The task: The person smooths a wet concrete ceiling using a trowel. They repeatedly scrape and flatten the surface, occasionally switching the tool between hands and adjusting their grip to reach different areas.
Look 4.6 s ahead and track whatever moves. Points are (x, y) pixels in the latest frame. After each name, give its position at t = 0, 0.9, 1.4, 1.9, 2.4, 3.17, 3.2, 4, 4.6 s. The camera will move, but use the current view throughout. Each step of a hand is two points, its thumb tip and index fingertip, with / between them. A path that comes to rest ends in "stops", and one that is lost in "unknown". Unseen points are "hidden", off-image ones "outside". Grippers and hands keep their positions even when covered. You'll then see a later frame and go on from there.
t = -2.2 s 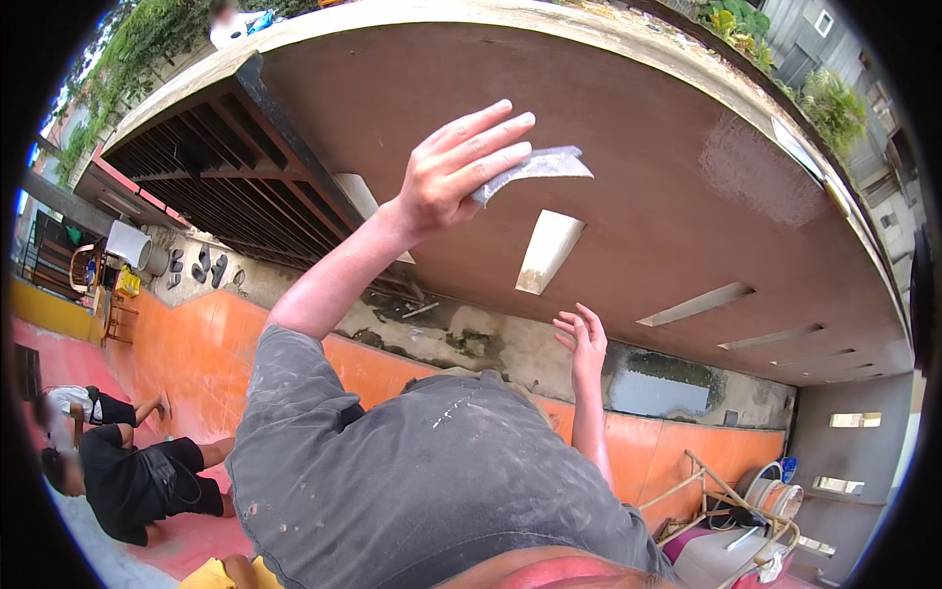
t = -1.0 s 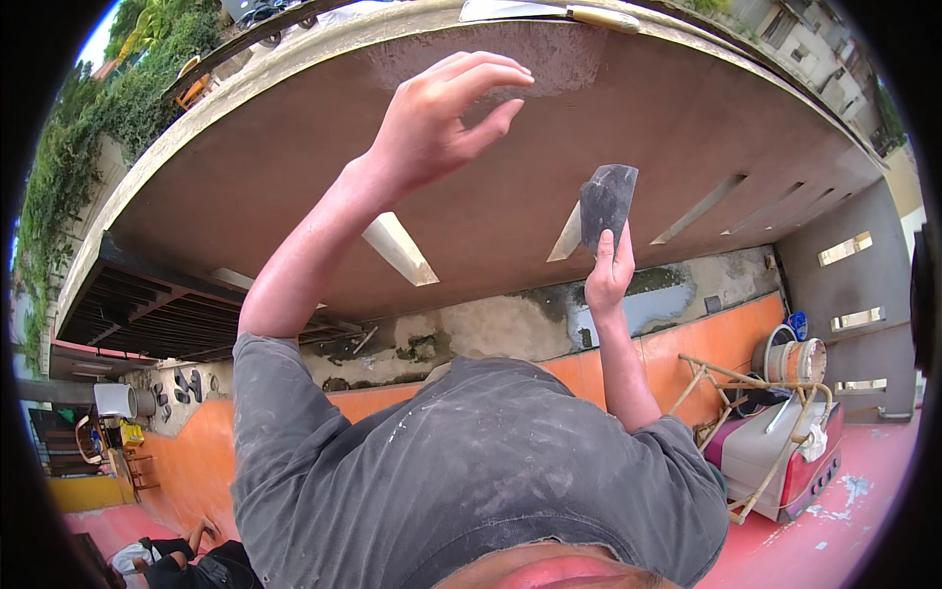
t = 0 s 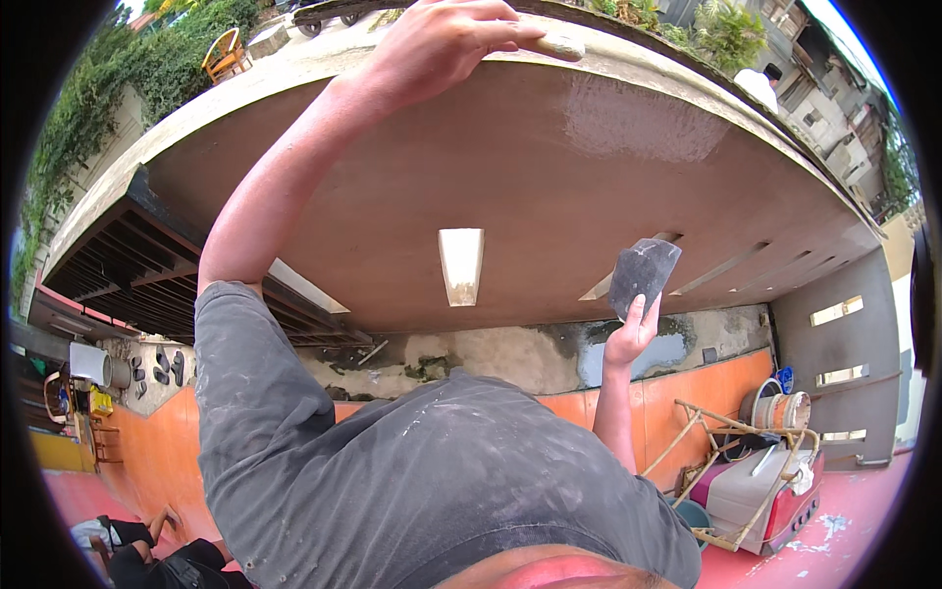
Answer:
gray sandpaper sheet with brown backing: (643, 275) (683, 176) (677, 112) (731, 127) (699, 120) (559, 132) (567, 128) (670, 112) (570, 116)
scraper with wooden handle: (497, 37) (270, 81) stops
left hand: (494, 44)/(530, 37) (431, 85)/(447, 77) (493, 77)/(501, 71) (502, 81)/(504, 77) (503, 82)/(502, 79) (496, 81)/(498, 80) (496, 83)/(498, 81) (500, 78)/(497, 78) (502, 77)/(500, 77)
right hand: (643, 297)/(649, 275) (658, 189)/(688, 169) (621, 110)/(663, 89) (702, 118)/(727, 110) (664, 114)/(696, 101) (533, 147)/(552, 115) (532, 152)/(546, 119) (624, 117)/(656, 99) (546, 146)/(562, 115)

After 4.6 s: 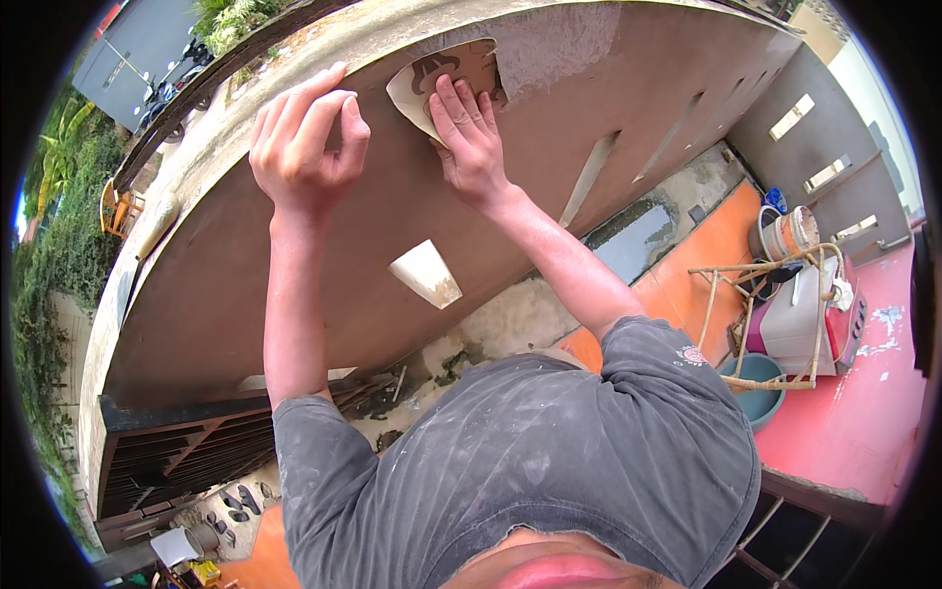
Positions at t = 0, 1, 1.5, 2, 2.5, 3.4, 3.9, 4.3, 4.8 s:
gray sandpaper sheet with brown backing: (447, 85) (477, 46) (523, 19) (560, 127) (558, 168) (551, 96) (546, 39) (500, 58) (587, 23)
left hand: (348, 98)/(346, 98) (341, 95)/(334, 111) (341, 94)/(336, 108) (341, 93)/(341, 98) (522, 186)/(544, 156) (515, 81)/(520, 84) (378, 56)/(359, 48) (382, 65)/(365, 56) (385, 61)/(372, 59)
right hand: (440, 129)/(438, 90) (463, 93)/(468, 54) (506, 64)/(507, 30) (601, 128)/(576, 110) (628, 148)/(558, 143) (540, 136)/(555, 79) (497, 62)/(531, 25) (456, 99)/(472, 53) (530, 44)/(554, 9)

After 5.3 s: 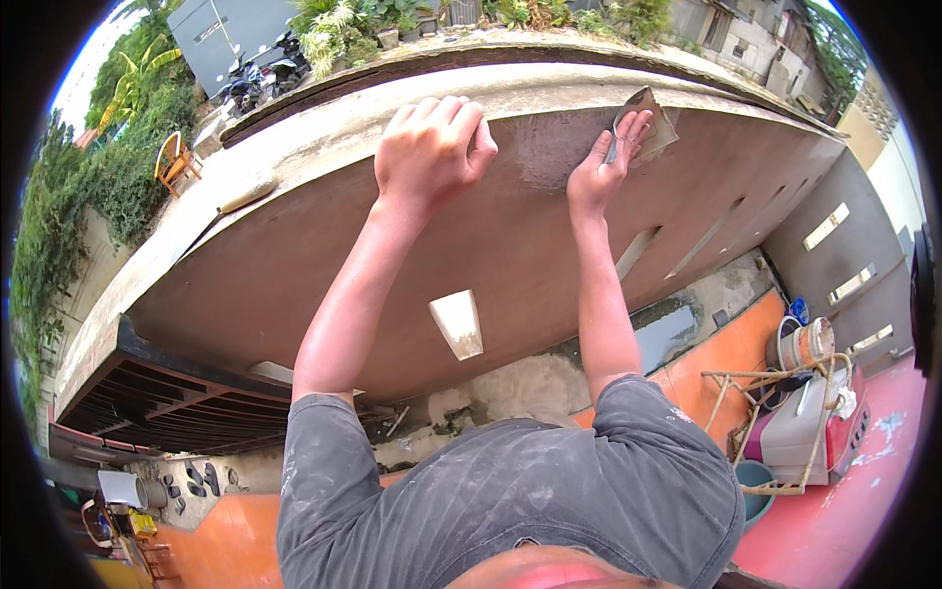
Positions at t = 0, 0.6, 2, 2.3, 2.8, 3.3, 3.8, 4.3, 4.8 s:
gray sandpaper sheet with brown backing: (642, 125) (557, 126) (624, 122) (532, 128) (600, 103) (639, 115) (626, 115) (605, 120) (590, 120)
left hand: (479, 125)/(470, 123) (460, 128)/(465, 120) (459, 108)/(460, 103) (458, 114)/(447, 127) (447, 117)/(442, 132) stops
right hand: (599, 132)/(624, 103) (514, 158)/(532, 120) (583, 140)/(608, 110) (509, 169)/(508, 128) (544, 138)/(564, 97) (599, 126)/(624, 102) (586, 131)/(609, 106) (565, 147)/(589, 115) (550, 153)/(570, 119)

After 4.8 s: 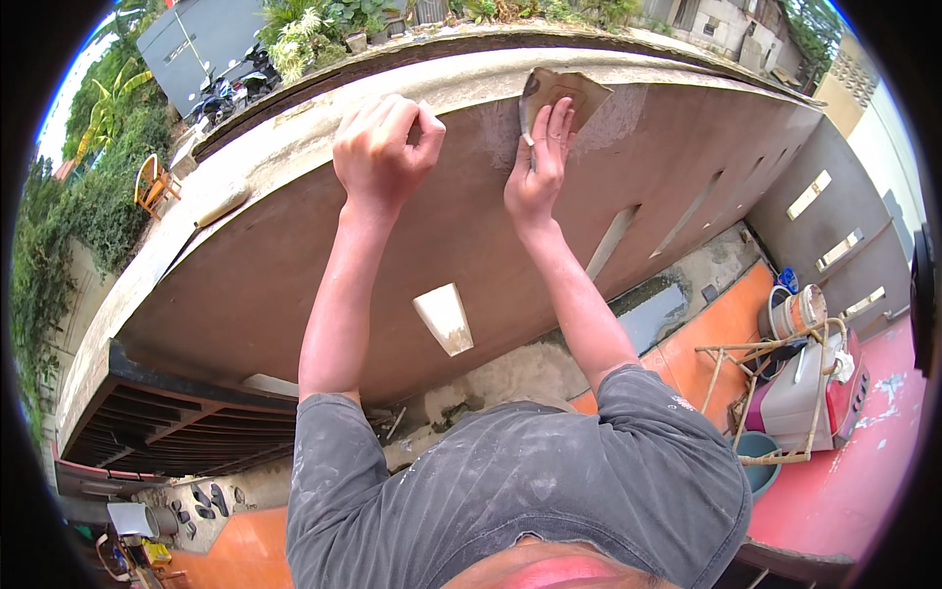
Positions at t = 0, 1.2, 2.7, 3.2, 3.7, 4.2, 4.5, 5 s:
gray sandpaper sheet with brown backing: (561, 103) (614, 92) (600, 70) (519, 66) (509, 101) (600, 78) (550, 118) (571, 113)
right hand: (522, 139)/(540, 104) (579, 117)/(598, 88) (561, 100)/(577, 68) (484, 111)/(486, 70) (489, 144)/(482, 106) (566, 108)/(578, 79) (539, 151)/(535, 123) (556, 146)/(555, 117)

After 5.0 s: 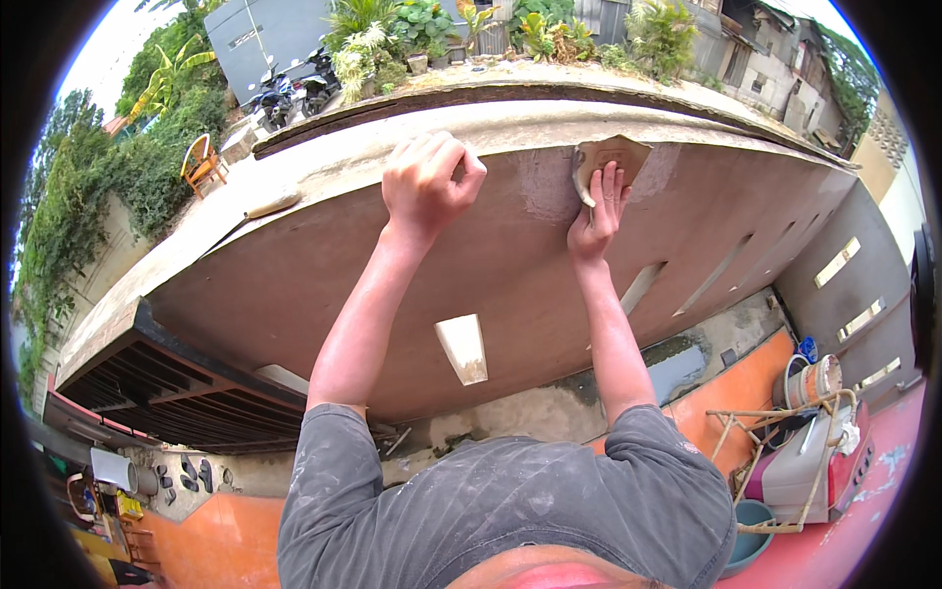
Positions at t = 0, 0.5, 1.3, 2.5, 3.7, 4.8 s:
gray sandpaper sheet with brown backing: (608, 166) (622, 159) (529, 231) (571, 400) (521, 197) (548, 185)
left hand: (464, 153)/(456, 166) (461, 153)/(452, 166) (455, 151)/(448, 163) (559, 410)/(556, 390) (553, 196)/(511, 176) (573, 188)/(534, 162)
right hand: (591, 197)/(593, 169) (599, 184)/(603, 158) (539, 265)/(537, 240) (575, 381)/(564, 386) (707, 186)/(711, 162) (720, 189)/(712, 169)

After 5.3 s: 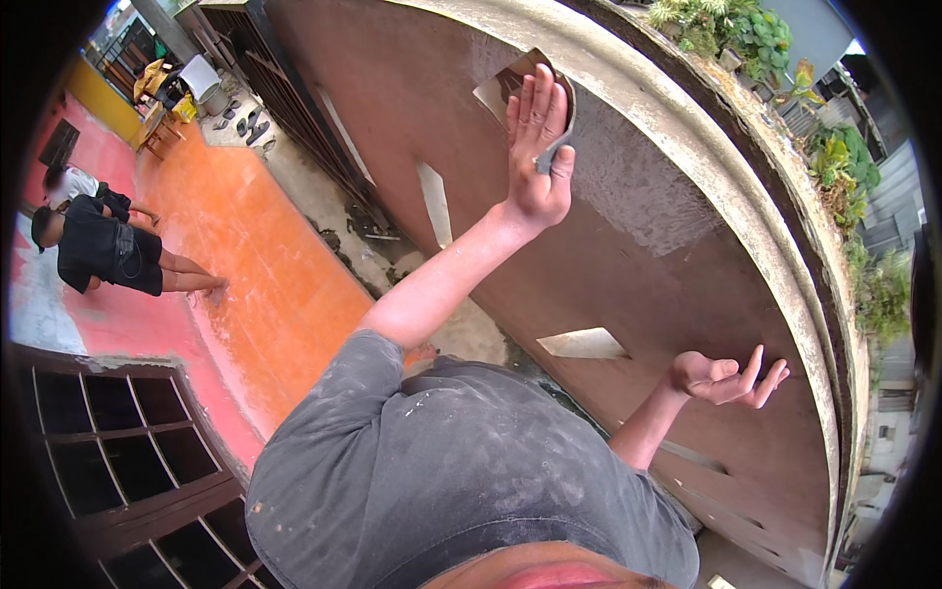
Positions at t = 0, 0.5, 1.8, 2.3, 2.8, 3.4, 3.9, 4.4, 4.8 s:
gray sandpaper sheet with brown backing: (527, 100) (538, 86) (662, 315) (615, 332) (523, 269) (663, 294) (644, 167) (689, 200) (670, 191)
left hand: (563, 139)/(547, 77) (559, 128)/(553, 66) (634, 343)/(671, 334) (598, 333)/(610, 328) (494, 266)/(507, 253) (427, 73)/(446, 48) (445, 73)/(473, 54) stops
right hand: (738, 367)/(762, 342) (738, 369)/(760, 341) (726, 365)/(750, 334) (653, 376)/(681, 331) (520, 306)/(540, 287) (631, 255)/(664, 252) (636, 179)/(658, 152) (644, 181)/(669, 160) (637, 184)/(663, 163)

